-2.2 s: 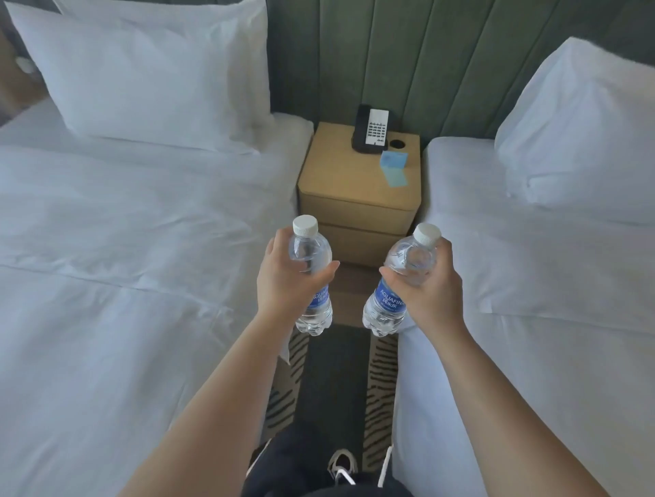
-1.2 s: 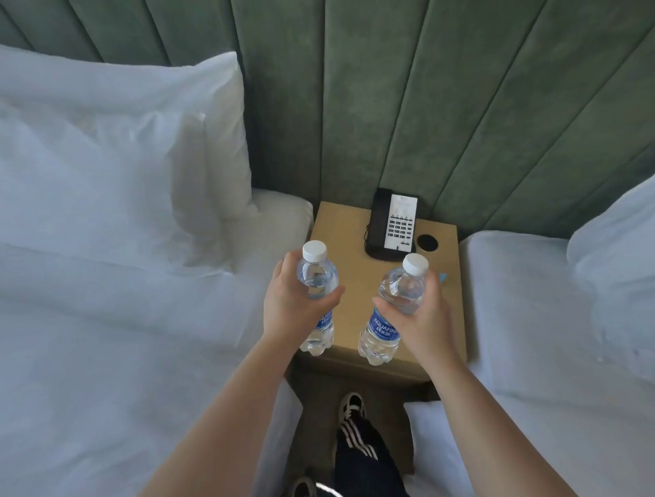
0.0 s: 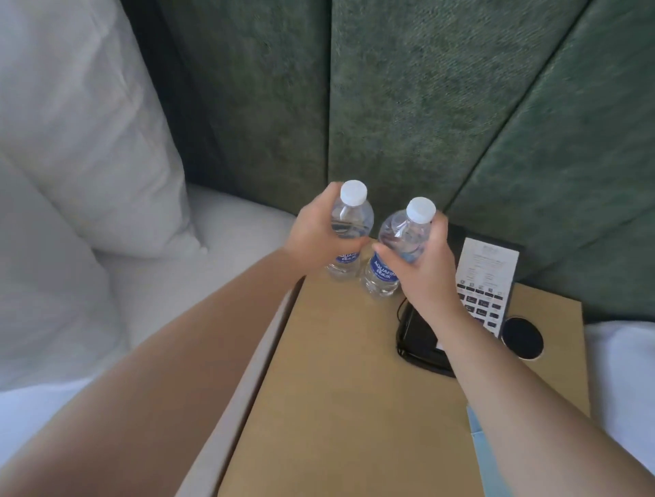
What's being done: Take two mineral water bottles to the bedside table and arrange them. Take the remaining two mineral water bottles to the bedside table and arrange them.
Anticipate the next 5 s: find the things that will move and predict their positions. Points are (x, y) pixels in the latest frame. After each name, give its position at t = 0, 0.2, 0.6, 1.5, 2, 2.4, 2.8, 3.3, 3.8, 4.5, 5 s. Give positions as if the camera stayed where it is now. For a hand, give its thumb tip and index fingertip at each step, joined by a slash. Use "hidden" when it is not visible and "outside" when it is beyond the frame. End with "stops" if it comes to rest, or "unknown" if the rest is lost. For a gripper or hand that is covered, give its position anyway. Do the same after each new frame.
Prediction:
clear water bottle with blue label: (349, 227) (347, 228) (351, 225) (363, 209) (365, 212) (365, 212) (365, 212) hidden hidden hidden hidden
clear water bottle with blue label: (399, 247) (405, 241) (402, 239) (407, 217) (397, 222) (397, 222) (397, 222) (397, 222) hidden hidden hidden
left hand: (370, 240)/(354, 198) (365, 251)/(341, 187) (374, 222)/(341, 196) (375, 209)/(356, 182) (368, 225)/(332, 177) (399, 450)/(341, 305) unknown
right hand: (371, 244)/(412, 213) (381, 246)/(415, 205) (391, 234)/(419, 215) (404, 209)/(425, 193) (451, 238)/(478, 206) (571, 476)/(605, 383) unknown

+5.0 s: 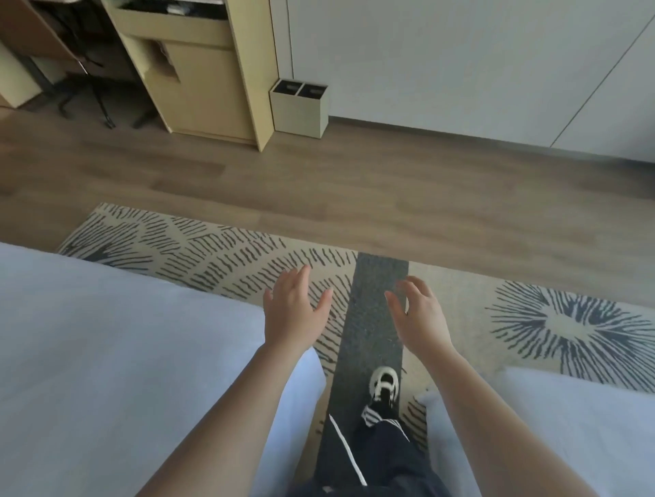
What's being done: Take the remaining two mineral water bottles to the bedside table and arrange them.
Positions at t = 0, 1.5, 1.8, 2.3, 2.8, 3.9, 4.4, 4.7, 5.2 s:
left hand: (328, 287)/(308, 263) (156, 64)/(138, 69) (130, 51)/(114, 55) (77, 17)/(60, 20) outside outside outside outside outside
right hand: (388, 291)/(395, 282) (188, 61)/(190, 64) (154, 42)/(156, 44) (94, 3)/(98, 7) outside outside outside outside outside

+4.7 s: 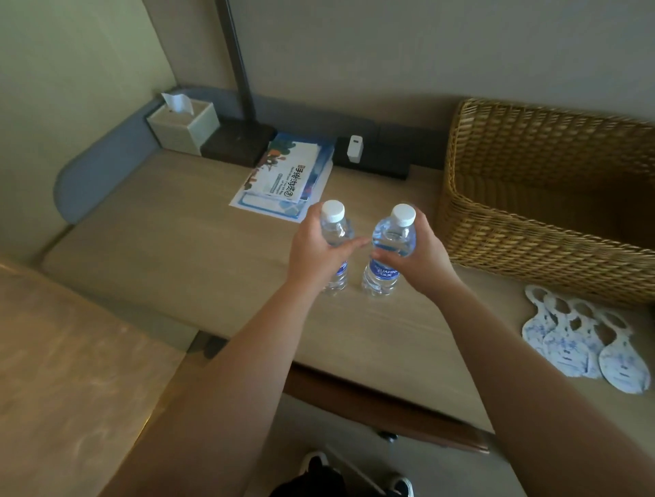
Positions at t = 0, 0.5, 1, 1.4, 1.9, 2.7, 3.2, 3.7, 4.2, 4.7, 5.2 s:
clear water bottle with blue label: (334, 246) (359, 264) (516, 354) outside hidden hidden hidden hidden hidden hidden hidden
clear water bottle with blue label: (390, 249) (424, 282) (649, 438) outside hidden hidden hidden hidden hidden hidden hidden
left hand: (371, 239)/(335, 212) (381, 263)/(362, 242) (591, 402)/(565, 349) outside unknown
right hand: (368, 253)/(396, 209) (400, 279)/(435, 259) (649, 432)/outside unknown

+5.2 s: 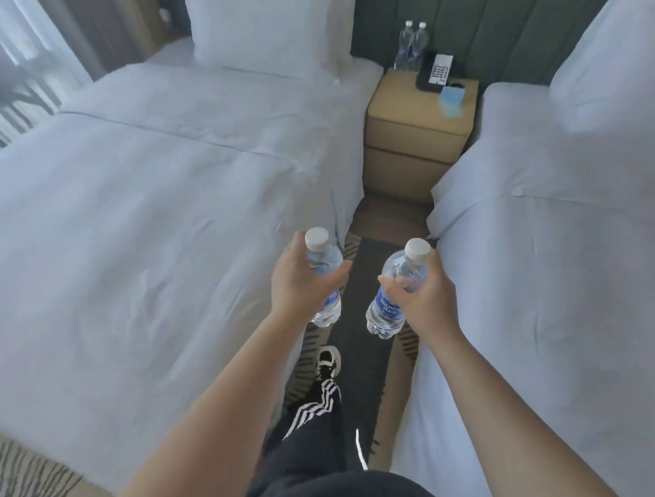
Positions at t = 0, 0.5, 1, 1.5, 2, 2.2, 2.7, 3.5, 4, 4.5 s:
clear water bottle with blue label: (322, 276) (360, 123) (403, 69) (413, 36) (400, 30) (400, 35) (401, 48) stops
clear water bottle with blue label: (398, 289) (407, 140) (438, 75) (445, 27) (423, 29) (419, 38) (415, 47) stops
left hand: (347, 264)/(323, 247) (378, 115)/(362, 103) (418, 63)/(405, 55) (425, 30)/(412, 25) (410, 28)/(400, 24) (408, 34)/(401, 29) (408, 47)/(404, 42) (404, 43)/(401, 42) stops
right hand: (379, 277)/(408, 253) (396, 134)/(419, 116) (429, 69)/(445, 59) (438, 21)/(450, 17) (416, 27)/(426, 24) (413, 35)/(422, 32) (410, 47)/(418, 39) (415, 41)/(421, 39) stops

